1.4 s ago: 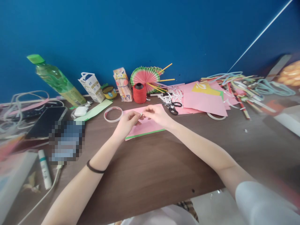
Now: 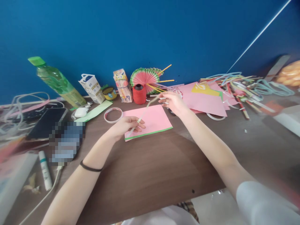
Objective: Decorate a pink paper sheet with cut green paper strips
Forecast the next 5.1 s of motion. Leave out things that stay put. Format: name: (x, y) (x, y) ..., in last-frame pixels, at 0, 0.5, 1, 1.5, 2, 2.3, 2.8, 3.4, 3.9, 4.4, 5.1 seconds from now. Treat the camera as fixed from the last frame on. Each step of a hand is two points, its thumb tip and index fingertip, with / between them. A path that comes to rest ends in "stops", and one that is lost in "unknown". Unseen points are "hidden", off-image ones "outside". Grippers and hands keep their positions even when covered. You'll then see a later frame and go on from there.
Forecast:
thin green paper strip: (135, 126) (136, 125) (140, 117) (139, 121) (138, 125) (140, 122) (137, 124) (143, 118) (151, 127) (147, 126) (151, 127)
left hand: (140, 125)/(143, 125) (143, 120)/(146, 121) (143, 118)/(148, 120) (142, 121)/(146, 124) (143, 120)/(147, 119) (145, 120)/(147, 120) (144, 119)/(146, 120) (141, 118)/(138, 124) (141, 123)/(143, 127) (140, 121)/(143, 125) (140, 120)/(143, 125)
right hand: (163, 95)/(162, 94) (144, 114)/(143, 117) (144, 115)/(143, 120) (144, 117)/(144, 121) (148, 112)/(145, 115) (164, 95)/(161, 98) (167, 97)/(163, 97) (148, 122)/(152, 121) (146, 124)/(146, 130) (147, 123)/(149, 131) (146, 123)/(146, 129)

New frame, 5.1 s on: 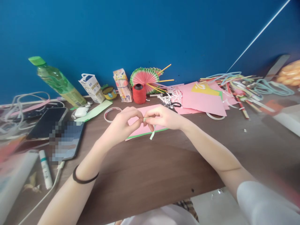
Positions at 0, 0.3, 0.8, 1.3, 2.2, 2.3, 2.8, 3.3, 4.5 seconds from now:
thin green paper strip: (151, 126) (152, 124) (159, 116) (149, 123) (144, 123) (144, 123) (147, 129) (148, 129) (149, 131)
left hand: (140, 120)/(142, 124) (136, 118)/(139, 120) (97, 110)/(93, 113) (121, 108)/(126, 108) (127, 129)/(127, 130) (126, 129)/(126, 130) (126, 135)/(127, 133) (128, 136)/(125, 137) (129, 136)/(126, 136)
right hand: (146, 122)/(145, 128) (147, 118)/(146, 125) (150, 112)/(152, 117) (149, 123)/(145, 127) (159, 124)/(159, 125) (160, 122)/(161, 125) (166, 130)/(165, 129) (165, 126)/(168, 126) (165, 132)/(170, 128)

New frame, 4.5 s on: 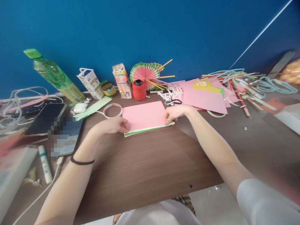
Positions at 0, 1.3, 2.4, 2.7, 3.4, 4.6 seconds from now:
left hand: (128, 133)/(125, 133) (127, 133)/(125, 134) (125, 133)/(124, 131) (126, 133)/(124, 131) (128, 133)/(131, 134) (125, 133)/(131, 134)

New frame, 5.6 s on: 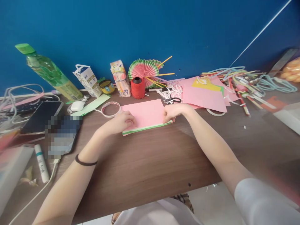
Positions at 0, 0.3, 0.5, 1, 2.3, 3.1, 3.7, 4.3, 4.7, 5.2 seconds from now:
thin green paper strip: (148, 127) (148, 127) (150, 127) (156, 126) (159, 125) (146, 128) (146, 128) (146, 128) (146, 128) (143, 129)
left hand: (130, 124)/(134, 127) (136, 128)/(142, 130) (136, 128)/(146, 129) (149, 131)/(156, 123) unknown
right hand: (165, 125)/(168, 122) (165, 125)/(168, 122) (165, 125)/(168, 123) (165, 124)/(168, 123) (168, 123)/(174, 118) (170, 120)/(178, 116) (158, 118)/(154, 110) (154, 123)/(150, 112) (157, 119)/(154, 110) (157, 119)/(153, 115)

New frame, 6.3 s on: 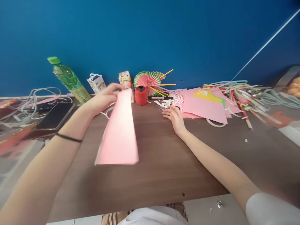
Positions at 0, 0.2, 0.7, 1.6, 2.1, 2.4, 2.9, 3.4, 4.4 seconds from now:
pink paper sheet: (120, 131) (133, 132) (145, 130) (139, 131) stops
thin green paper strip: (140, 125) (140, 123) (140, 116) (137, 116) stops
left hand: (116, 97)/(125, 90) (144, 113)/(151, 117) (140, 130)/(146, 128) (125, 135)/(129, 124) (125, 134)/(127, 124) (124, 133)/(127, 123) (121, 129)/(120, 120) (123, 129)/(124, 121) (93, 104)/(94, 101)
right hand: (170, 110)/(168, 108) (167, 112)/(166, 108) (165, 116)/(158, 115) (157, 120)/(151, 116) (137, 129)/(135, 120) (161, 126)/(158, 116) (156, 121)/(155, 114) (155, 119)/(154, 112) (155, 119)/(154, 112)

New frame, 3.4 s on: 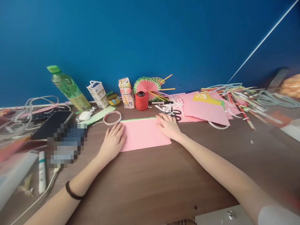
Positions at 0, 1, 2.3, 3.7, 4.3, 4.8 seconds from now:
wide green paper piece: (99, 116) (102, 111) (140, 125) (136, 123) (134, 117) (125, 113)
black-handled scissors: (173, 114) (173, 114) (173, 114) hidden (157, 119) (150, 127)
left hand: (124, 136)/(125, 127) (94, 110)/(94, 107) (140, 125)/(139, 118) (136, 123)/(136, 118) (134, 118)/(129, 108) (123, 113)/(109, 98)
right hand: (158, 123)/(156, 116) (157, 123)/(156, 116) (178, 117)/(172, 111) unknown

